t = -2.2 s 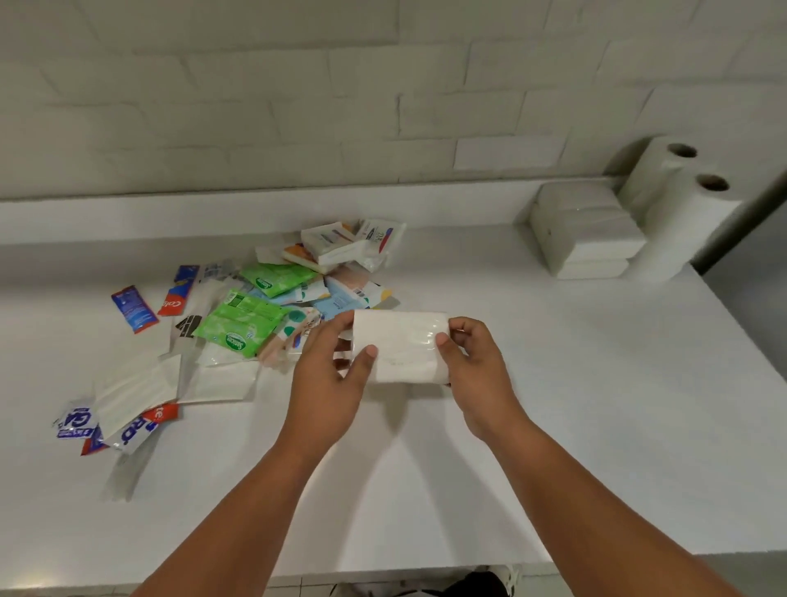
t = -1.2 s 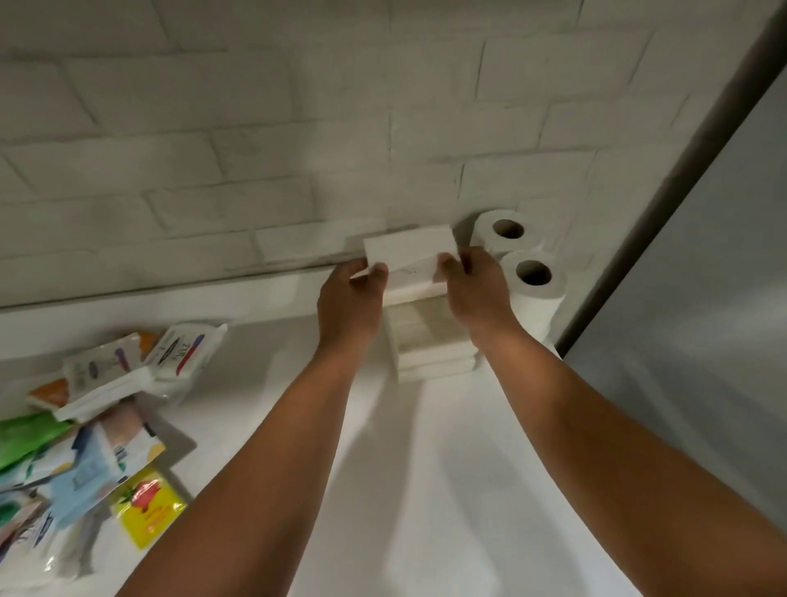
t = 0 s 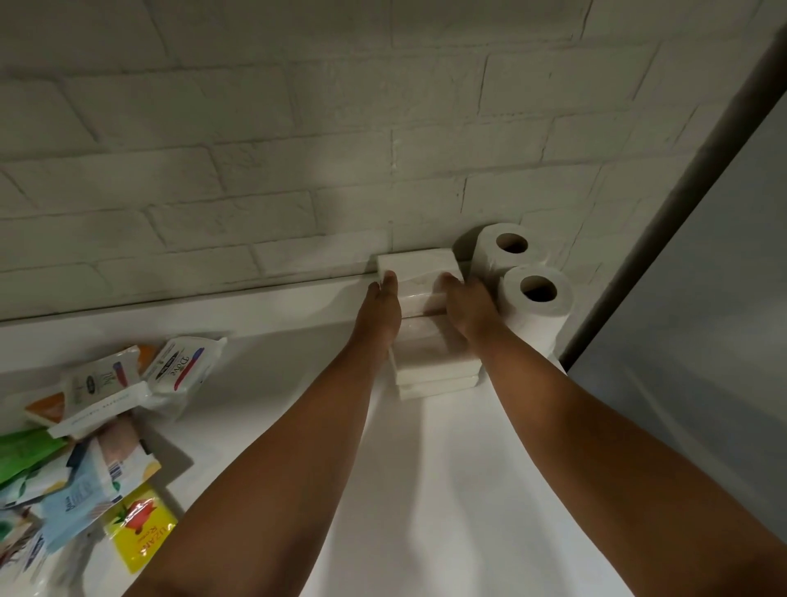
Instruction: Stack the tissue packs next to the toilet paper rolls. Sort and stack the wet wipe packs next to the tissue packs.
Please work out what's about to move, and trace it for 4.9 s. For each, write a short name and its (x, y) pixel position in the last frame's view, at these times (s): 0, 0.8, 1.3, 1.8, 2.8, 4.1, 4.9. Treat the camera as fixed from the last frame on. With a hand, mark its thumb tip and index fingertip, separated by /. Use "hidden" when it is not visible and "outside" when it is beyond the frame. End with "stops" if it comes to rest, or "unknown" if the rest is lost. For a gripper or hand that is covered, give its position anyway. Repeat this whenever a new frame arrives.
pastel patterned wet wipe pack: (98, 480) (98, 480) (98, 480) (86, 469) (146, 441) (318, 347) (307, 356)
left hand: (391, 265)/(386, 283) (227, 384)/(222, 362) (62, 546)/(63, 503) (78, 540)/(81, 489) (81, 429)/(94, 430) (312, 365)/(291, 349) (138, 504)/(139, 468)
right hand: (446, 277)/(445, 290) (270, 387)/(274, 358) (103, 519)/(114, 475) (102, 488)/(105, 469) (203, 456)/(194, 454) (348, 365)/(353, 337) (192, 466)/(197, 436)

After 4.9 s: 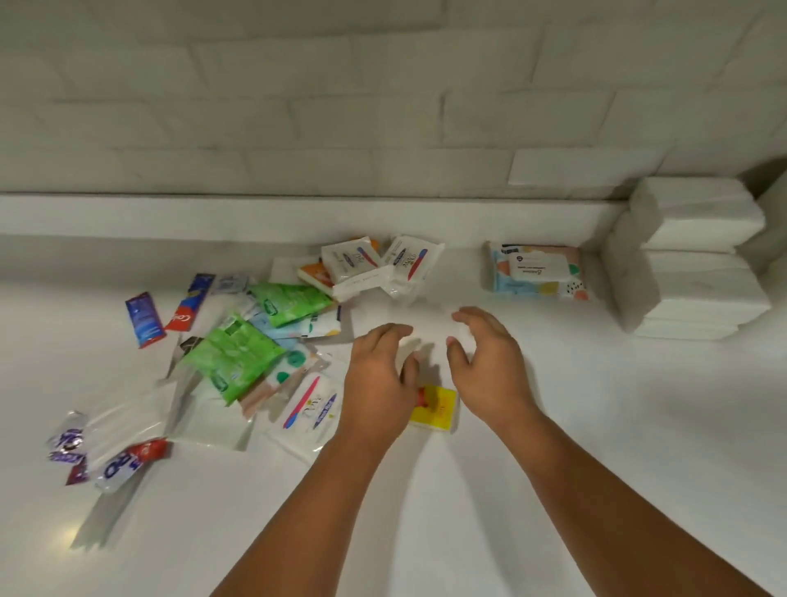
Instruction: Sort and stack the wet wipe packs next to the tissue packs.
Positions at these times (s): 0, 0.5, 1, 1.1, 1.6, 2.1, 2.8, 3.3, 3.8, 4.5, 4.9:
pastel patterned wet wipe pack: (278, 375) (278, 375) (257, 370) (243, 368) (259, 333) (392, 346) (525, 283) (527, 263) (532, 264) (549, 258) (549, 258)
pastel patterned wet wipe pack: (304, 324) (304, 324) (304, 324) (304, 324) (304, 324) (304, 324) (304, 324) (304, 324) (304, 324) (304, 324) (316, 335)
left hand: (409, 358)/(409, 331) (273, 407)/(274, 374) (247, 408)/(239, 366) (231, 396)/(223, 360) (221, 359)/(212, 334) (352, 335)/(357, 325) (504, 277)/(505, 290) (521, 263)/(501, 260) (516, 259)/(502, 258) (380, 283)/(376, 265) (277, 327)/(271, 300)
right hand: (451, 340)/(452, 317) (294, 386)/(292, 354) (274, 371)/(268, 365) (256, 362)/(253, 356) (290, 307)/(294, 321) (416, 346)/(435, 334) (567, 278)/(575, 272) (557, 265)/(570, 236) (554, 265)/(565, 242) (423, 282)/(430, 262) (315, 346)/(325, 315)

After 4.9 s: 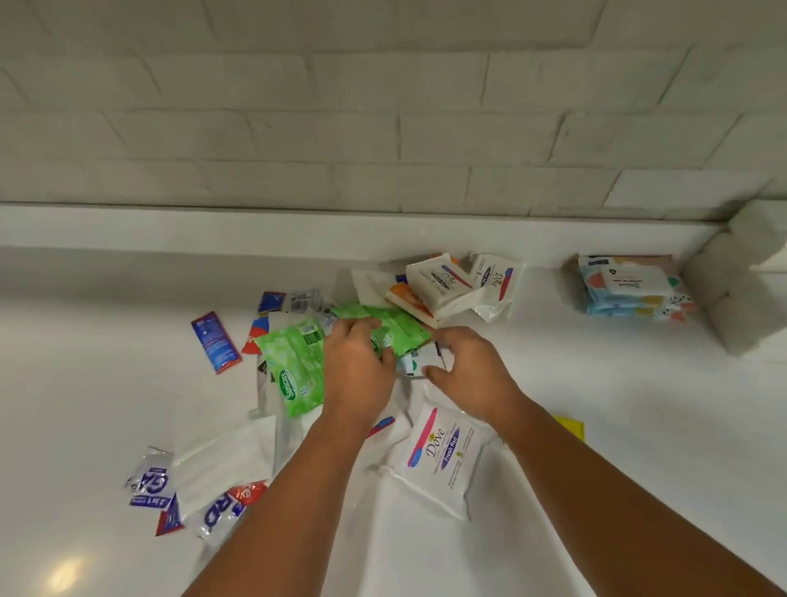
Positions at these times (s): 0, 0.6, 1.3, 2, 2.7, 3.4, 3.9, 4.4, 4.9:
pastel patterned wet wipe pack: (416, 358) (391, 358) (401, 317) (560, 343) (649, 312) (625, 278) (617, 275) (623, 274) (635, 276)
green wipe pack: (391, 327) (378, 328) (341, 325) stops
left hand: (386, 351)/(377, 322) (373, 357)/(345, 311) (378, 344)/(360, 329) (542, 356)/(529, 344) (660, 293)/(642, 276) (605, 271)/(603, 275) (607, 266)/(591, 262) (607, 265)/(571, 241) (475, 278)/(469, 260)
right hand: (425, 370)/(429, 338) (392, 374)/(402, 354) (435, 302)/(430, 310) (627, 338)/(619, 341) (685, 300)/(669, 283) (696, 266)/(691, 253) (673, 279)/(666, 266) (659, 282)/(685, 251) (532, 311)/(531, 291)

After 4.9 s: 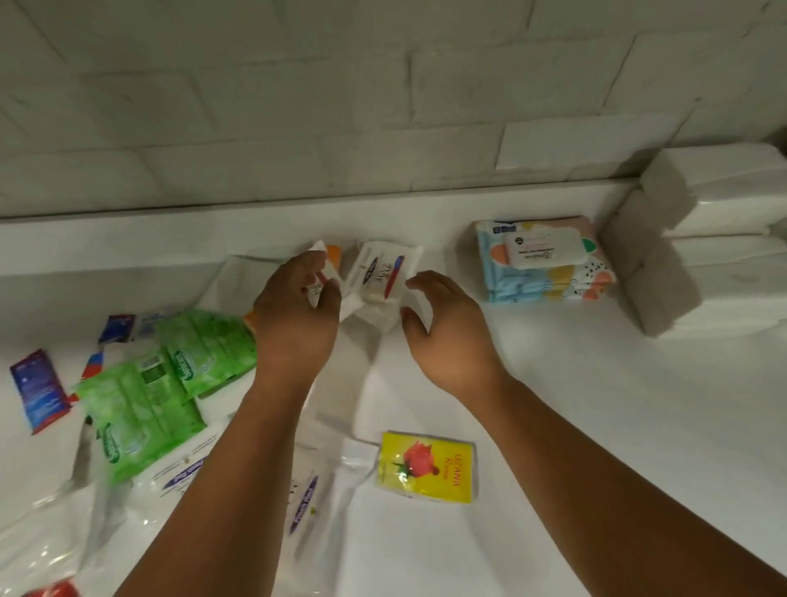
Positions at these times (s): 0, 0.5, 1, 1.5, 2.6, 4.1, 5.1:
small white Dove pack: (382, 276) (379, 272) (379, 271) (401, 293) (423, 271) (428, 292) (428, 292)
small white Dove pack: (330, 281) (330, 281) (330, 281) (330, 281) (330, 281) (377, 283) (429, 249)
left hand: (329, 282)/(325, 259) (359, 259)/(354, 226) (368, 286)/(358, 255) (386, 289)/(361, 292) (389, 272)/(382, 259) (354, 295)/(348, 277) (415, 256)/(403, 248)
right hand: (406, 314)/(408, 289) (385, 302)/(383, 286) (399, 304)/(391, 277) (426, 301)/(426, 277) (430, 319)/(443, 282) (394, 299)/(393, 293) (457, 271)/(463, 228)

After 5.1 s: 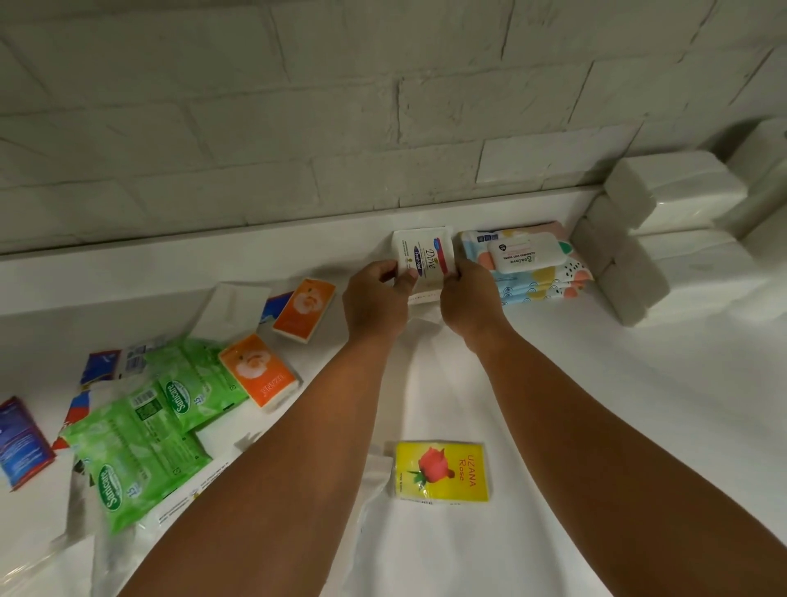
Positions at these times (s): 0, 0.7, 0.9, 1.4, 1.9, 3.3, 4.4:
large white Dove wipe pack: (369, 505) (369, 505) (369, 505) (327, 519) (331, 547) (439, 347) (455, 380)
large white Dove wipe pack: (191, 492) (191, 492) (191, 492) (191, 492) (191, 492) (191, 492) (151, 551)
yellow soap box with rose: (440, 471) (440, 471) (440, 471) (440, 471) (440, 471) (440, 471) (324, 569)
left hand: (414, 267)/(399, 260) (334, 408)/(334, 383) (308, 491)/(307, 457) (285, 569)/(281, 516) (315, 580)/(297, 527) (431, 364)/(423, 343) (271, 528)/(254, 469)
right hand: (454, 278)/(455, 237) (384, 426)/(384, 392) (362, 495)/(367, 458) (343, 581)/(337, 562) (348, 586)/(334, 558) (457, 354)/(455, 338) (327, 531)/(355, 470)

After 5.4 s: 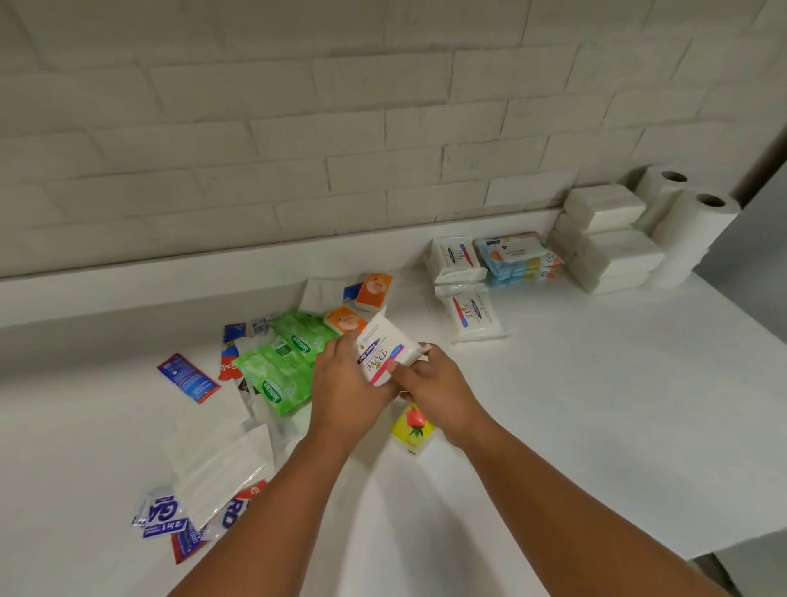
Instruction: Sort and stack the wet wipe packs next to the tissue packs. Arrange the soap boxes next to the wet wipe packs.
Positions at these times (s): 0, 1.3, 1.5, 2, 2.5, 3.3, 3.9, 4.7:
large white Dove wipe pack: (385, 351) (470, 297) (470, 297) (473, 296) (479, 298) stops
orange soap box: (344, 321) (344, 321) (344, 321) (344, 321) (344, 321) (362, 338) (319, 373) (337, 396)
orange soap box: (374, 291) (374, 291) (374, 291) (374, 291) (374, 291) (386, 305) (346, 332) (347, 340)
green wipe pack: (305, 335) (305, 335) (305, 335) (305, 335) (305, 335) (268, 348) (211, 387) (235, 393)
left hand: (402, 379)/(364, 336) (467, 299)/(455, 302) (463, 294)/(458, 284) (468, 289)/(457, 275) (369, 281)/(365, 271) (336, 317)/(332, 305) (289, 347)/(284, 330) (330, 343)/(331, 349)
right hand: (390, 363)/(401, 354) (491, 299)/(485, 288) (486, 287)/(479, 278) (485, 287)/(477, 276) (410, 289)/(406, 268) (374, 340)/(366, 315) (328, 374)/(325, 349) (355, 344)/(360, 350)

